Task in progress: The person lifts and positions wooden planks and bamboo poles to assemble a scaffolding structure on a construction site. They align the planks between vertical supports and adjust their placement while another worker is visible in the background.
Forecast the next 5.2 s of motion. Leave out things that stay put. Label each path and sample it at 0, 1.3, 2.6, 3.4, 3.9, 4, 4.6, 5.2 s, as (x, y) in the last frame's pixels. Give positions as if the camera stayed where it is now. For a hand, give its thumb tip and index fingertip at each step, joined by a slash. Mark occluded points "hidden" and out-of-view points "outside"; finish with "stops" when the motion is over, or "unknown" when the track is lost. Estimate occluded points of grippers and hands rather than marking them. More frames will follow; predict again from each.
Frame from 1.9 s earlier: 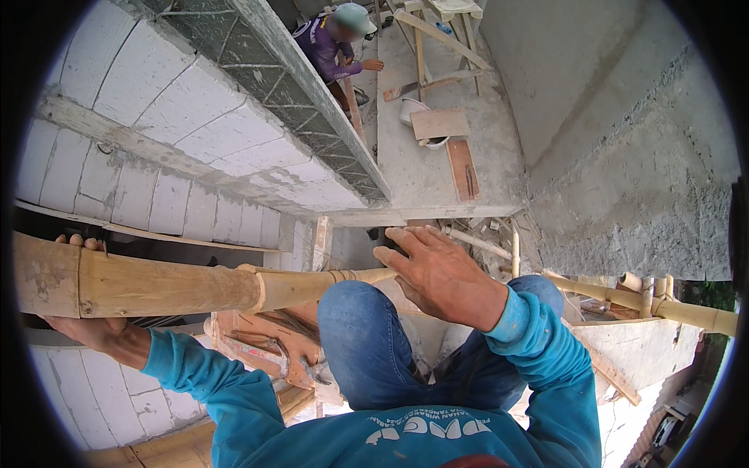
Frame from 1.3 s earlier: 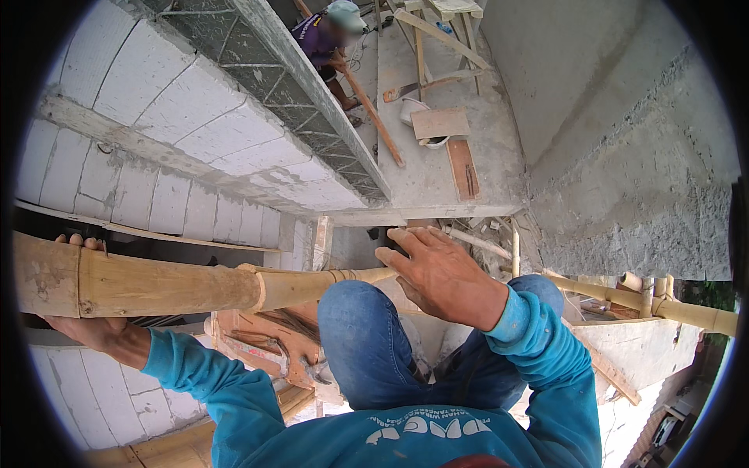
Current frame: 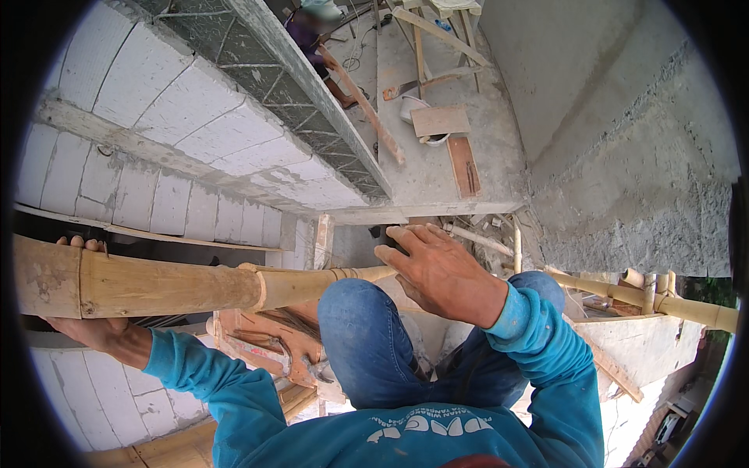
long reddish-brown wooden plank: (357, 94) (357, 94) (357, 94) (357, 94) (463, 94) (479, 102) (610, 187) hidden
left hand: (47, 300)/(62, 241) (46, 299)/(62, 241) (46, 301)/(61, 244) (51, 306)/(68, 247) (80, 309)/(103, 268) (98, 304)/(121, 272) (273, 364)/(301, 363) (160, 347)/(202, 349)
right hand: (405, 275)/(385, 250) (405, 276)/(385, 250) (406, 275)/(386, 249) (486, 70)/(507, 68) (484, 195)/(512, 168) (505, 213)/(530, 183) outside/(639, 428) unknown

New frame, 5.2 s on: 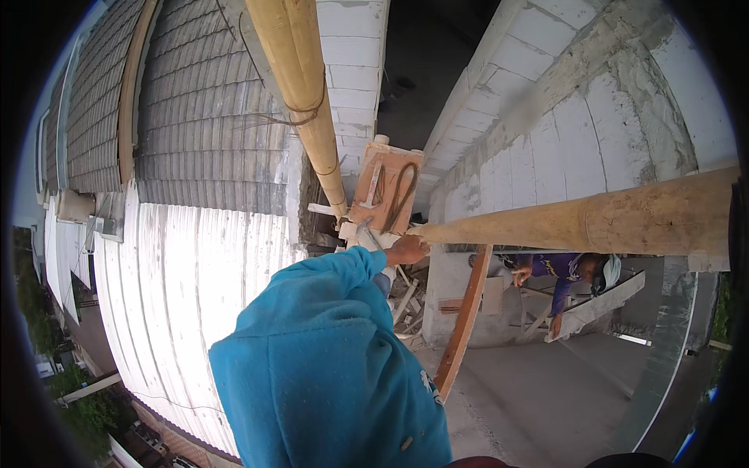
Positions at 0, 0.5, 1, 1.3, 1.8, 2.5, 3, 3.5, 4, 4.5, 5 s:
long reddish-brown wooden plank: (466, 322) (528, 297) (563, 259) (598, 199) (602, 70) (640, 13) hidden hidden hidden hidden outside
left hand: (431, 250)/(423, 250) (485, 203)/(470, 203) (511, 145)/(512, 166) (511, 58)/(514, 73) outside unknown
right hand: (426, 428)/(453, 419) (529, 414)/(563, 391) (590, 375)/(612, 346) (633, 339)/(662, 313) (686, 234)/(710, 215) unknown

